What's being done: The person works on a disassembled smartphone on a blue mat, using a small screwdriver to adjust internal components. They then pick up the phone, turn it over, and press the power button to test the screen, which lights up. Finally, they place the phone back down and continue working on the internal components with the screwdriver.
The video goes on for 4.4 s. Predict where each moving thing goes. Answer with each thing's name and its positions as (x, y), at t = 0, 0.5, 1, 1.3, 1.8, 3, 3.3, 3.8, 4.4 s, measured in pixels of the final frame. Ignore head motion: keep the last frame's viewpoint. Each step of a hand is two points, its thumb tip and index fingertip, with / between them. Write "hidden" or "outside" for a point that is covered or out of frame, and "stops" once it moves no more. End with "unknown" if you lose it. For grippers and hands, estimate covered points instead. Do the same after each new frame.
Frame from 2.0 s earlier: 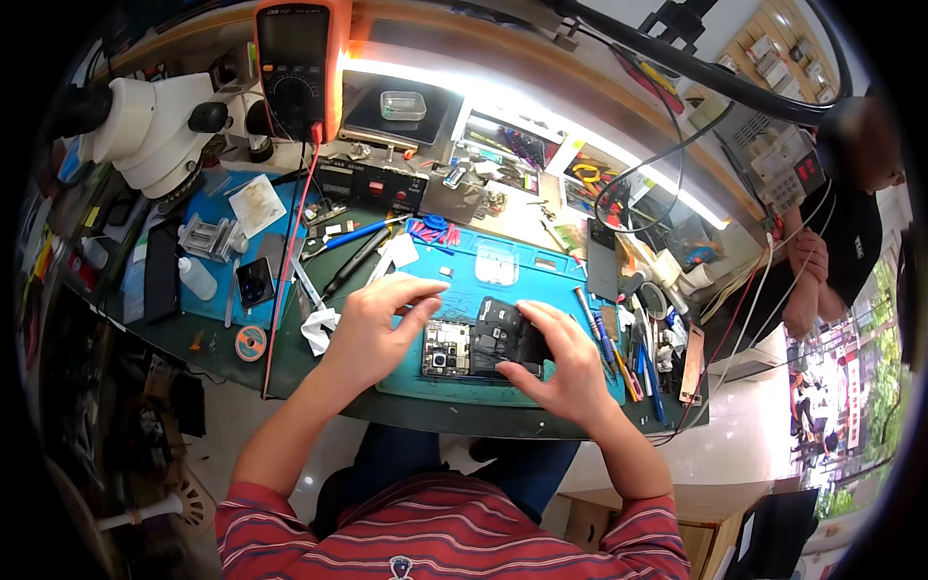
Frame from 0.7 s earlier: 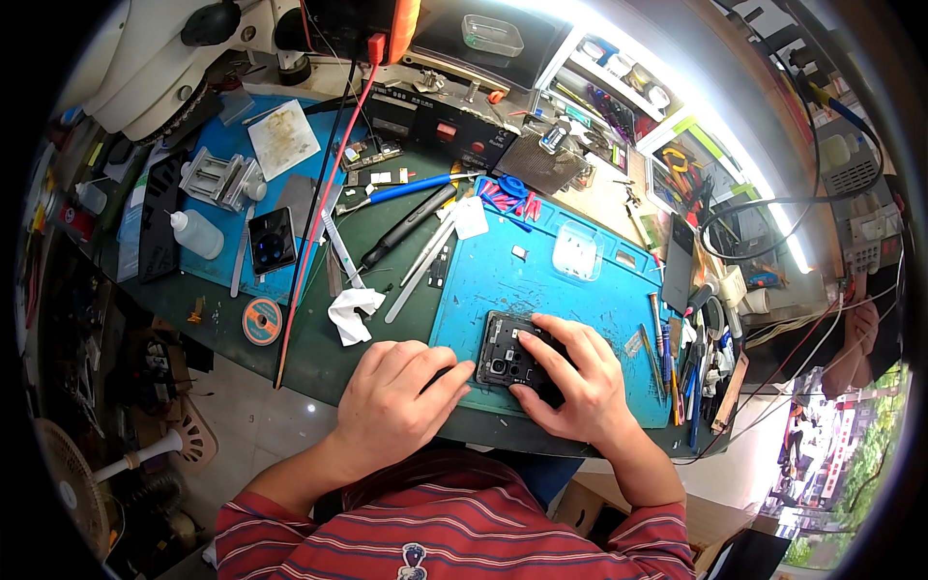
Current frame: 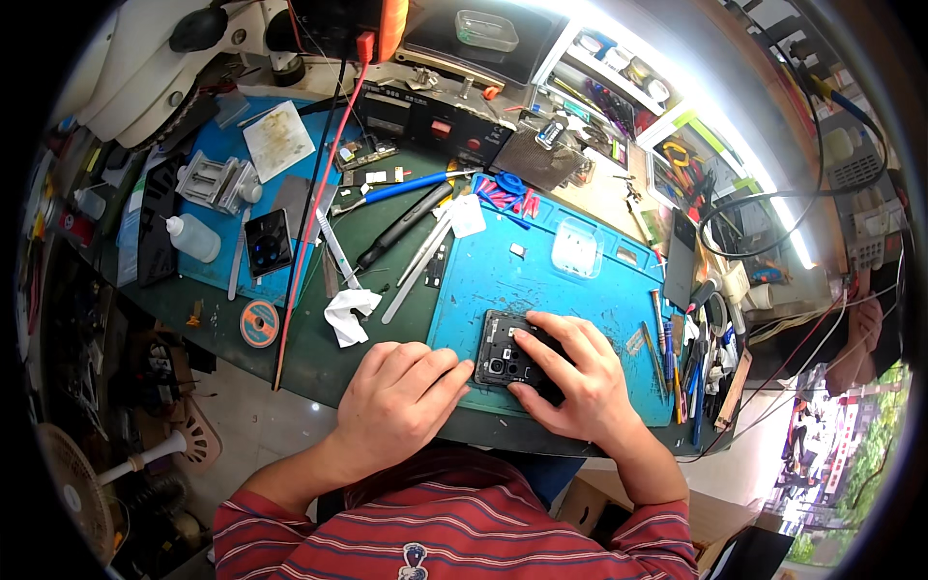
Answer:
left hand: (455, 391)/(469, 367) (450, 382)/(478, 350) (444, 377)/(484, 337) (453, 379)/(485, 337) (473, 375)/(483, 336) (460, 377)/(499, 340) stops
right hand: (520, 386)/(522, 335) (518, 386)/(520, 335) (515, 390)/(520, 334) (518, 390)/(531, 333) (536, 405)/(528, 383) (519, 419)/(522, 373) (515, 420)/(518, 374) (514, 416)/(526, 364) (492, 404)/(527, 332)

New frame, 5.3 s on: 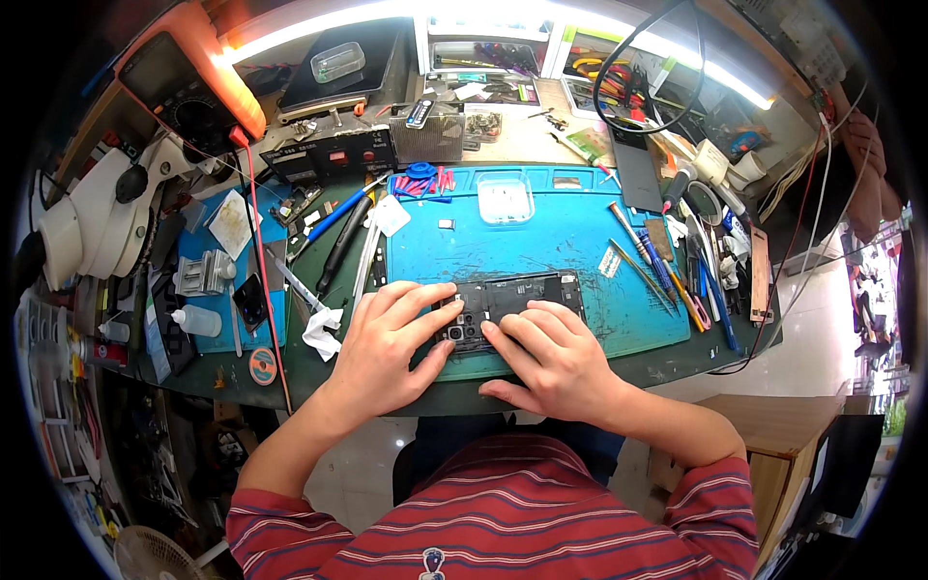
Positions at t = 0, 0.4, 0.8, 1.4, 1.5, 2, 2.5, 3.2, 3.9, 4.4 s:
small copper and silver screwdriver: (628, 231) (628, 231) (618, 226) (571, 199) (562, 195) (515, 172) (518, 172) (520, 170) (518, 169) (550, 176)
left hand: (444, 347)/(458, 307) (437, 344)/(448, 307) (446, 282)/(440, 269) (450, 206)/(450, 192) (456, 208)/(458, 195) (448, 223)/(452, 208) (457, 213)/(461, 195) (462, 197)/(461, 190) (436, 174)/(438, 181) (483, 179)/(485, 187)
right hand: (490, 387)/(494, 326) (526, 352)/(532, 318) (629, 241)/(639, 234) (580, 181)/(591, 144) (553, 172)/(570, 125) (517, 180)/(531, 148) (515, 177)/(535, 148) (518, 174)/(537, 147) (540, 161)/(556, 148) (568, 170)/(581, 163)

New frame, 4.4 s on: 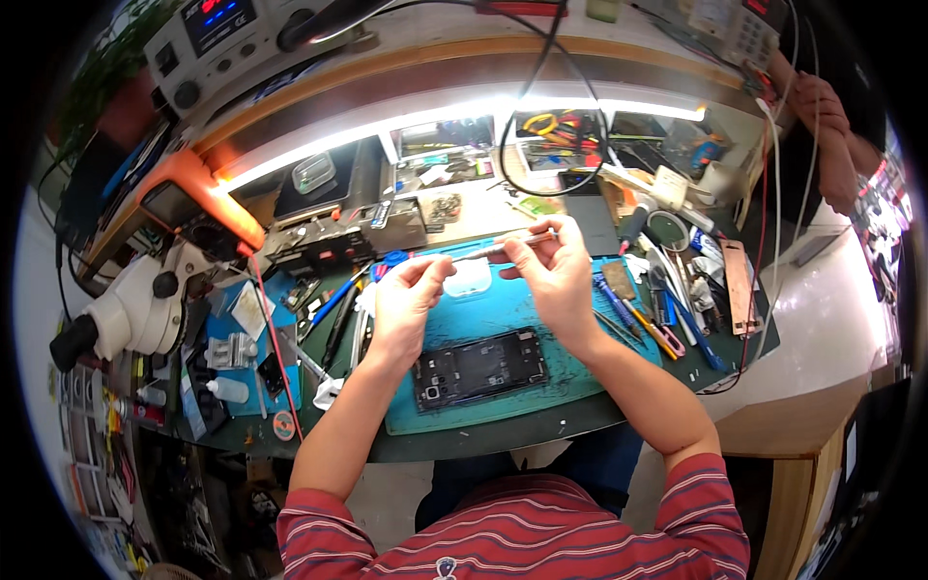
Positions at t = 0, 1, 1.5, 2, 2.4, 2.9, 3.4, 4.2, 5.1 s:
small copper and silver screwdriver: (502, 245) (511, 245) (517, 251) (507, 258) (462, 323) (449, 335) (450, 323) (449, 324) (502, 242)
left hand: (446, 258)/(453, 263) (456, 259)/(461, 262) (468, 277)/(467, 275) (473, 294)/(474, 294) (442, 352)/(457, 336) (443, 358)/(457, 342) (443, 358)/(445, 318) (444, 356)/(437, 309) (423, 275)/(422, 257)
right hand: (513, 238)/(528, 228) (522, 237)/(534, 226) (516, 250)/(532, 209) (507, 256)/(519, 199) (474, 318)/(452, 267) (465, 336)/(426, 304) (458, 331)/(426, 287) (458, 327)/(421, 283) (514, 246)/(527, 207)

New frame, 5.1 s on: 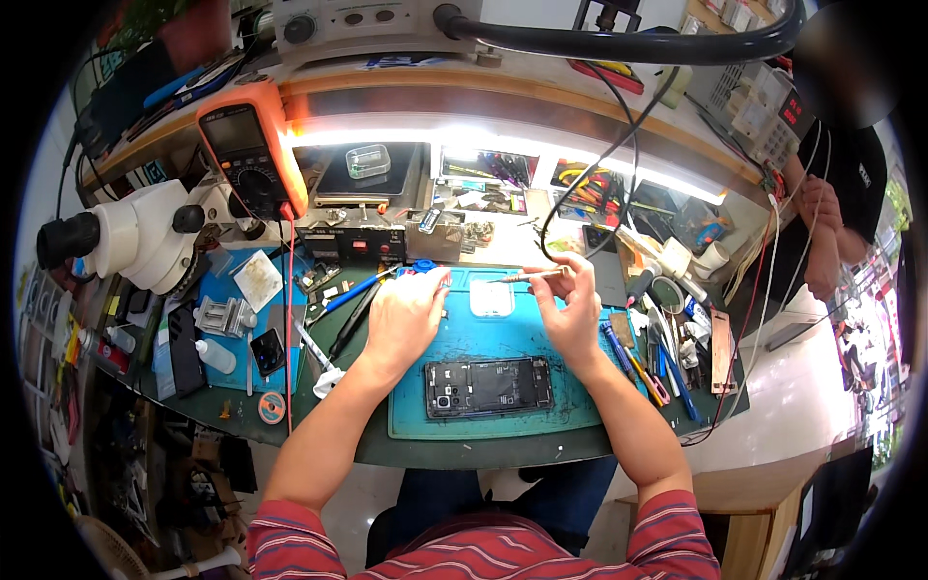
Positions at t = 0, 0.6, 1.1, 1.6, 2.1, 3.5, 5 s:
small copper and silver screwdriver: (528, 275) (523, 282) (520, 295) (513, 309) (453, 365) (461, 360) (465, 336)
left hand: (445, 290)/(447, 273) (460, 302)/(461, 280) (474, 313)/(468, 305) (473, 337)/(468, 327) (418, 395)/(435, 383) (425, 381)/(425, 377) (430, 358)/(425, 350)
right hand: (536, 282)/(556, 249) (527, 286)/(535, 259) (525, 298)/(534, 267) (516, 311)/(524, 267) (459, 365)/(441, 321) (469, 353)/(462, 308) (466, 337)/(471, 291)

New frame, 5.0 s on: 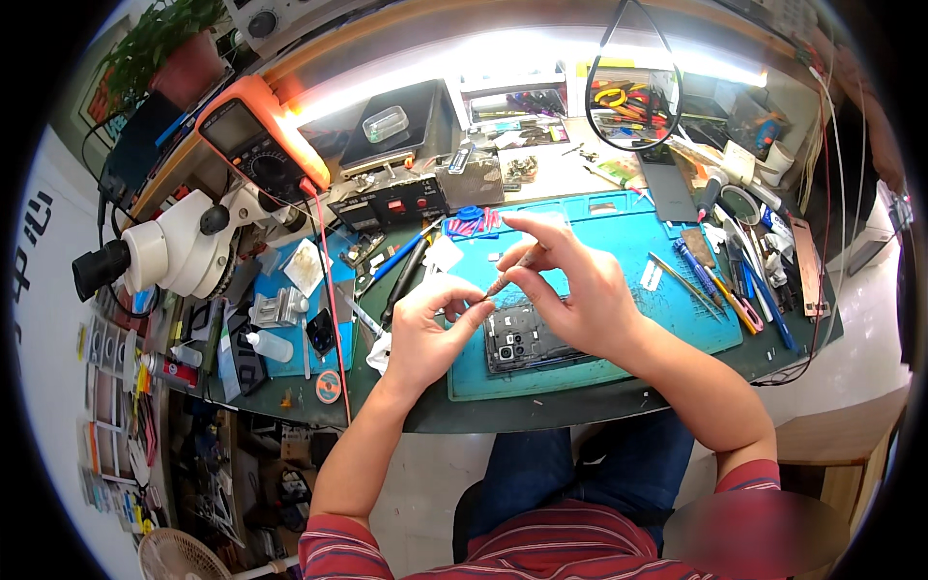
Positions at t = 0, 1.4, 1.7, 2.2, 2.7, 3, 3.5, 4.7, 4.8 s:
small copper and silver screwdriver: (512, 271) (508, 299) (504, 306) (501, 310) (492, 307) (494, 298) stops
left hand: (488, 309)/(480, 300) (487, 322)/(492, 307) (492, 338)/(496, 326) (495, 337)/(497, 324) (492, 338)/(495, 324) (468, 305)/(473, 289) (471, 309)/(474, 277) (474, 310)/(479, 284) (475, 310)/(479, 283)
right hand: (516, 273)/(507, 218) (520, 292)/(492, 234) (511, 308)/(478, 256) (509, 306)/(477, 254) (496, 313)/(453, 270) stops

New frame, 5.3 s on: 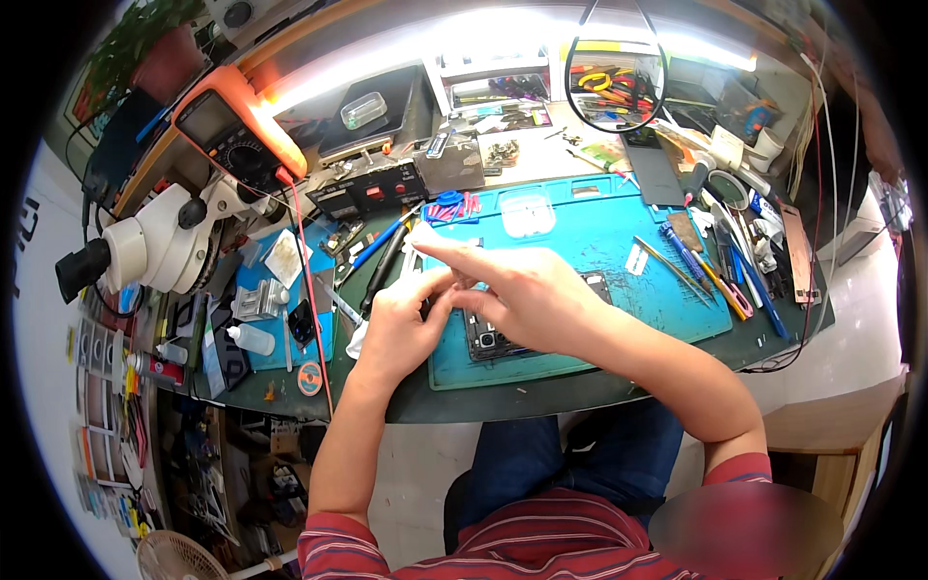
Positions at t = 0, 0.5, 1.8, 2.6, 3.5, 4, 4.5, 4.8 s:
small copper and silver screwdriver: (463, 281) (565, 188) (539, 213) (518, 311) (514, 308) (507, 313) (567, 187) (563, 186)
left hand: (449, 298)/(451, 277) (439, 272)/(436, 274) (503, 261)/(495, 253) (502, 354)/(515, 336) (475, 298)/(474, 279) (477, 298)/(476, 278) (472, 287)/(476, 268) (469, 235)/(474, 220)
right hand: (465, 298)/(423, 242) (567, 178)/(571, 151) (538, 216)/(530, 169) (523, 330)/(482, 284) (507, 323)/(464, 269) (510, 321)/(465, 265) (570, 181)/(565, 132) (569, 174)/(572, 144)

